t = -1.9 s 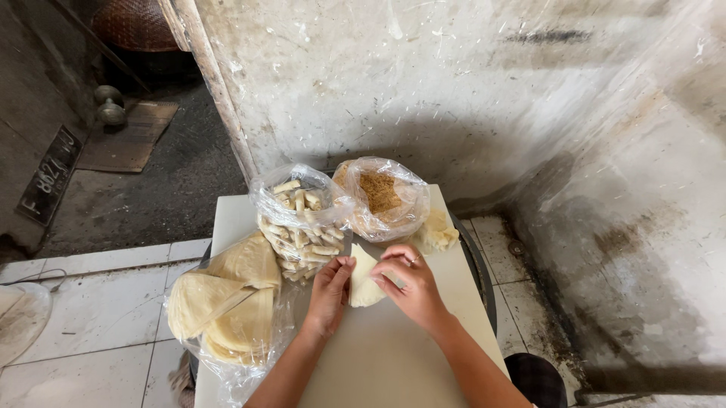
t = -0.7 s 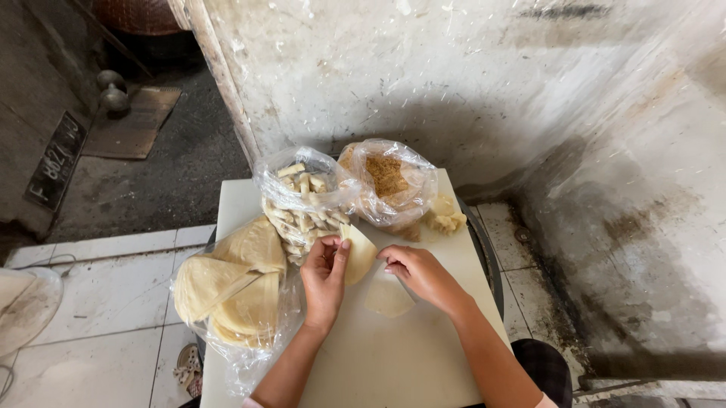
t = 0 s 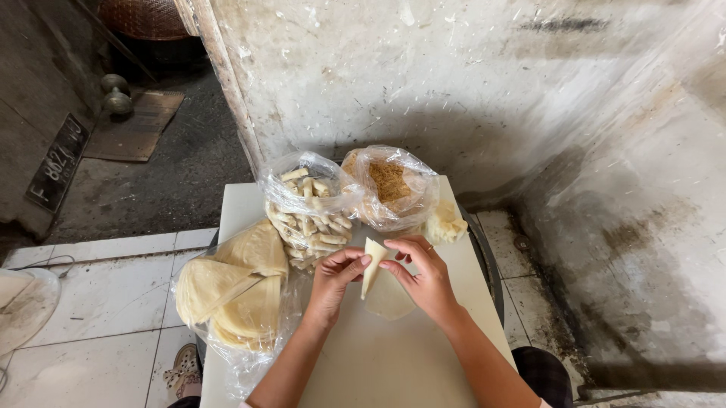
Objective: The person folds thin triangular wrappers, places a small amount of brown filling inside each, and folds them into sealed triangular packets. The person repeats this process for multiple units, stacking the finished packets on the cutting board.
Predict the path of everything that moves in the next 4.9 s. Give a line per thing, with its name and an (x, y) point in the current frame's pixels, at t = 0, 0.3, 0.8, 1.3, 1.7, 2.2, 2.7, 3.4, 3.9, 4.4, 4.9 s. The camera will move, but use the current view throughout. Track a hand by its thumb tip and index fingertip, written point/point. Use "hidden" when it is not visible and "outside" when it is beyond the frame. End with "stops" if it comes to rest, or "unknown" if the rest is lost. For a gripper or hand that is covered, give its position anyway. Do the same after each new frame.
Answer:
small stack of triangular wrappers: (373, 263) (375, 266) (369, 267) (353, 255) (353, 255) (354, 257) (356, 259) (357, 260) (376, 272) (381, 281) (375, 270)
thin triangular wrapper: hidden hidden hidden (372, 287) (393, 329) (388, 326) (393, 343) (385, 307) stops
left hand: (366, 260)/(371, 258) (370, 264)/(372, 261) (362, 254)/(367, 258) (332, 239)/(333, 244) (331, 240)/(332, 244) (333, 241)/(335, 245) (335, 242)/(337, 246) (338, 243)/(339, 247) (358, 252)/(359, 255) (366, 262)/(362, 266) (367, 256)/(367, 256)
right hand: (381, 265)/(388, 241) (383, 265)/(388, 243) (380, 271)/(381, 265) (379, 327)/(376, 324) (392, 312)/(388, 310) (386, 307)/(389, 299) (389, 320)/(393, 315) (384, 284)/(388, 262) (401, 288)/(406, 269) (402, 311)/(407, 271) (391, 261)/(399, 240)

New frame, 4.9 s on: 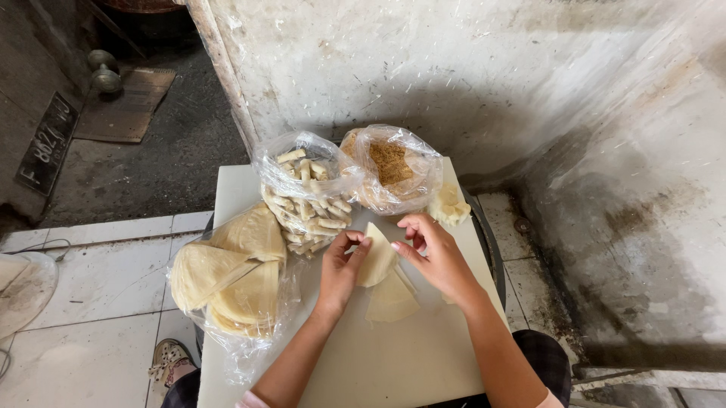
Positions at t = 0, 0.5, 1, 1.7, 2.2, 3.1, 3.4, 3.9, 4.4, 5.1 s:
small stack of triangular wrappers: (375, 256) (378, 264) (367, 245) (353, 238) (347, 238) (354, 245) (356, 245) (371, 260) (370, 262) (373, 266)
thin triangular wrapper: hidden hidden (375, 262) (364, 279) (349, 341) (392, 313) (391, 311) (384, 316) stops
left hand: (367, 242)/(367, 242) (368, 243)/(376, 247) (350, 235)/(356, 238) (326, 225)/(332, 228) (319, 223)/(326, 227) (330, 225)/(335, 231) (333, 227)/(339, 232) (358, 239)/(363, 241) (359, 243)/(359, 252) (365, 243)/(369, 252)
right hand: (392, 247)/(400, 226) (387, 248)/(394, 236) (382, 269)/(387, 264) (378, 301)/(372, 294) (370, 347)/(372, 342) (393, 282)/(399, 280) (390, 282)/(398, 275) (376, 255)/(384, 235) (381, 252)/(387, 241) (383, 250)/(389, 241)

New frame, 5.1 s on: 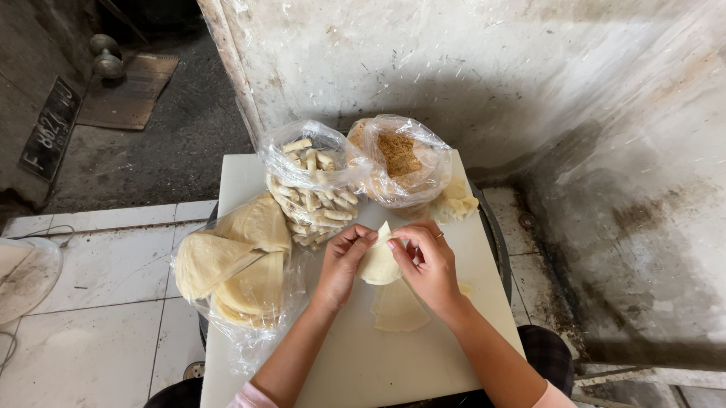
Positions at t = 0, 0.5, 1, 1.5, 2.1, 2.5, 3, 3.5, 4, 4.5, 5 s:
small stack of triangular wrappers: (380, 258) (382, 260) (382, 260) (382, 259) (354, 228) (339, 227) (334, 227) (347, 235) (352, 237) stops
thin triangular wrapper: hidden hidden hidden hidden (359, 261) (349, 266) (360, 345) (392, 352) (411, 393) (398, 325) (394, 322)
left hand: (371, 236)/(375, 244) (375, 237)/(379, 243) (375, 236)/(379, 244) (378, 241)/(378, 242) (334, 216)/(336, 218) (312, 207)/(314, 209) (305, 208)/(306, 208) (327, 212)/(328, 214) (333, 215)/(334, 217) (335, 216)/(336, 220) (341, 219)/(341, 221)
right hand: (391, 243)/(397, 234) (393, 242)/(398, 238) (393, 242)/(397, 238) (394, 243)/(397, 233) (369, 283)/(371, 282) (363, 292)/(360, 290) (360, 335)/(356, 335) (386, 322)/(386, 312) (409, 369)/(396, 355) (399, 295)/(401, 287) (395, 252)/(397, 242)

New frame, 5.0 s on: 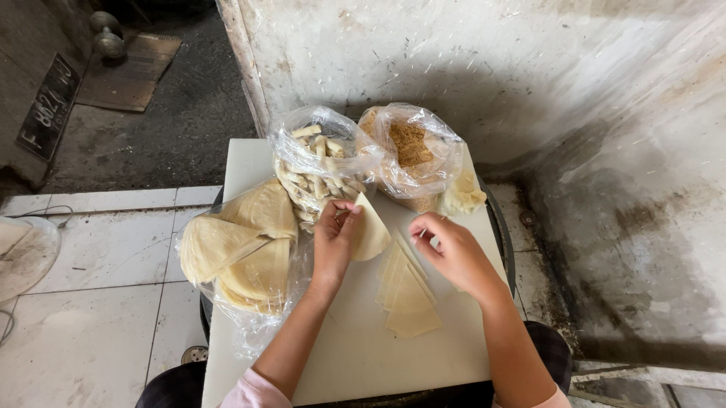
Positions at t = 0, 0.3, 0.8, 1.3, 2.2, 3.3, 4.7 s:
small stack of triangular wrappers: (369, 231) (389, 250) (391, 251) (392, 252) (391, 254) (350, 219) (358, 225)
thin triangular wrapper: hidden hidden hidden hidden hidden (358, 260) (420, 331)
left hand: (356, 209)/(356, 211) (385, 227)/(386, 227) (384, 228)/(395, 231) (385, 229)/(397, 232) (387, 228)/(399, 232) (327, 197)/(337, 201) (338, 198)/(350, 204)
right hand: (410, 243)/(413, 234) (396, 241)/(405, 220) (399, 238)/(406, 219) (400, 236)/(412, 224) (406, 240)/(406, 233) (382, 283)/(383, 286) (417, 300)/(424, 297)

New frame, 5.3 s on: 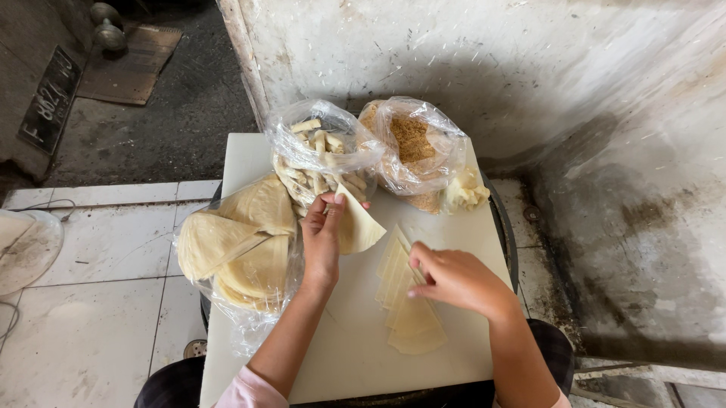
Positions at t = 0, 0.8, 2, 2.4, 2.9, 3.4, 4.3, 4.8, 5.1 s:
small stack of triangular wrappers: (357, 223) (389, 246) (377, 231) (359, 222) (359, 220) (363, 224) (381, 236) stops
thin triangular wrapper: hidden hidden (377, 249) (356, 273) (425, 398) (425, 347) (423, 335) stops
left hand: (339, 196)/(349, 203) (384, 229)/(388, 208) (370, 219)/(378, 208) (342, 203)/(345, 190) (344, 201)/(348, 189) (350, 205)/(358, 193) (378, 221)/(381, 200) (384, 226)/(390, 207) (380, 228)/(389, 206)
right hand: (408, 288)/(421, 266) (398, 235)/(411, 216) (388, 256)/(393, 253) (369, 300)/(367, 298) (406, 385)/(404, 382) (421, 314)/(428, 311) (403, 234)/(413, 217) (398, 233)/(409, 212) (398, 233)/(407, 213)

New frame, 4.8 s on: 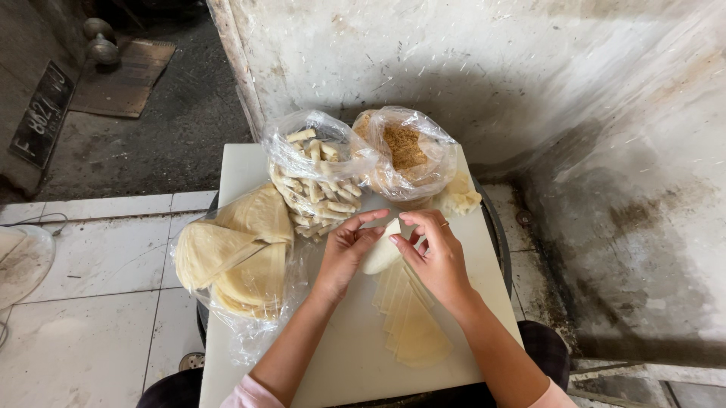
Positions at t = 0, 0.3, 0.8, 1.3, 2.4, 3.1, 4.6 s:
small stack of triangular wrappers: (383, 248) (381, 246) (377, 242) (357, 230) (382, 273) (394, 284) (362, 225)
thin triangular wrapper: hidden hidden hidden (355, 273) (386, 270) (431, 237) (435, 367)
left hand: (380, 232)/(385, 213) (376, 234)/(384, 212) (372, 229)/(374, 206) (334, 211)/(328, 199) (383, 243)/(391, 244) (411, 273)/(404, 280) (366, 215)/(366, 209)
right hand: (394, 238)/(404, 217) (393, 239)/(402, 218) (392, 248)/(393, 242) (369, 299)/(369, 298) (408, 262)/(408, 253) (461, 216)/(470, 209) (428, 337)/(425, 326)

